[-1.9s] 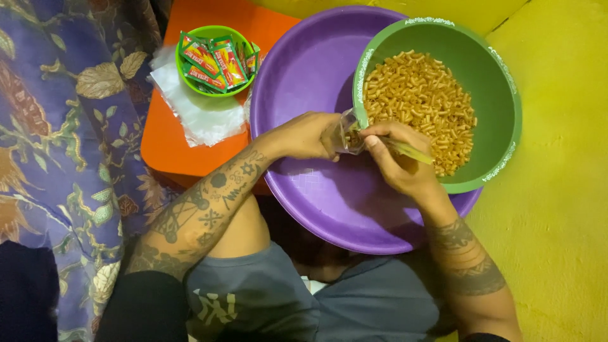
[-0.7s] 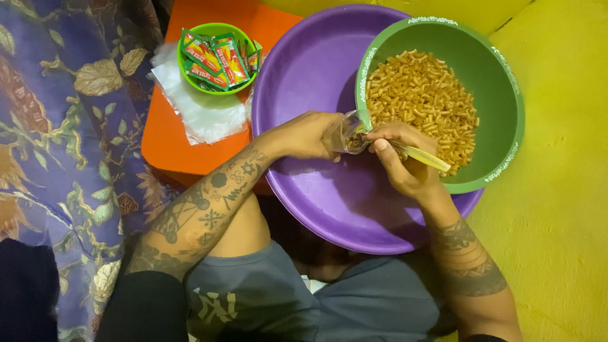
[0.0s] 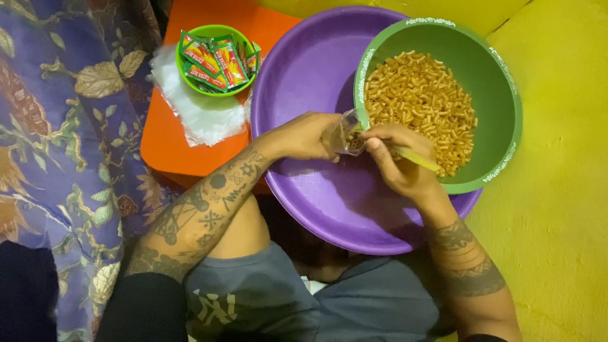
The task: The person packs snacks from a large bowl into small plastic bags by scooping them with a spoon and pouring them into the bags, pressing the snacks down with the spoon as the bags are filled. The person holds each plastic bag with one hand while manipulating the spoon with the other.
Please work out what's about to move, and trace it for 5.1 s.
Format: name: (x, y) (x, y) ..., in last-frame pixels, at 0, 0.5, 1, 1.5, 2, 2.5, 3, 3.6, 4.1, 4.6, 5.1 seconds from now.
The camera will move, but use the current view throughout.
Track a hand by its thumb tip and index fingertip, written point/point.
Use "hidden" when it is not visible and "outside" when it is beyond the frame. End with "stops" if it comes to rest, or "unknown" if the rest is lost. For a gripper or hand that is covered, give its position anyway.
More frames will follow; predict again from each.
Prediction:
metal spoon: (395, 149) (394, 146) (388, 147) (480, 95) (480, 104) (466, 102) (471, 100) (469, 98) (488, 96) (460, 111) (375, 163)
small clear plastic bag of snacks: (345, 135) (342, 135) (341, 134) (324, 91) (304, 72) (309, 70) (337, 100) (348, 122) (347, 125) (352, 139) (342, 145)
left hand: (336, 164)/(344, 135) (339, 163)/(347, 136) (330, 169)/(343, 138) (318, 131)/(327, 94) (309, 106)/(313, 72) (323, 110)/(320, 82) (332, 137)/(332, 110) (336, 157)/(344, 128) (335, 159)/(342, 132) (340, 174)/(344, 150) (339, 179)/(345, 152)
right hand: (369, 140)/(361, 136) (369, 136)/(361, 133) (367, 139)/(360, 135) (483, 89)/(466, 89) (485, 99)/(484, 101) (461, 100)/(455, 108) (465, 93)/(452, 103) (468, 90)/(453, 101) (490, 86)/(473, 95) (457, 102)/(439, 111) (355, 154)/(350, 151)

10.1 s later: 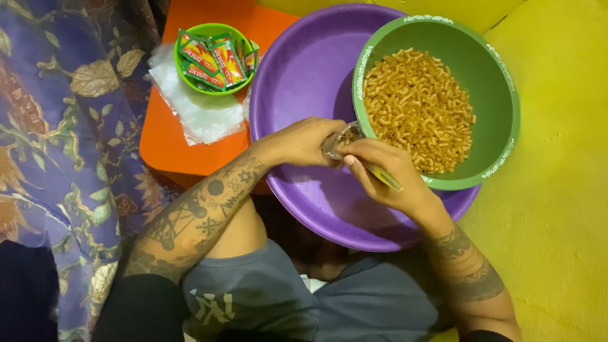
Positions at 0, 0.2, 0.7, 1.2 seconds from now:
left hand: (338, 170)/(343, 145) (339, 171)/(343, 145) (345, 137)/(339, 135) (350, 142)/(348, 144)

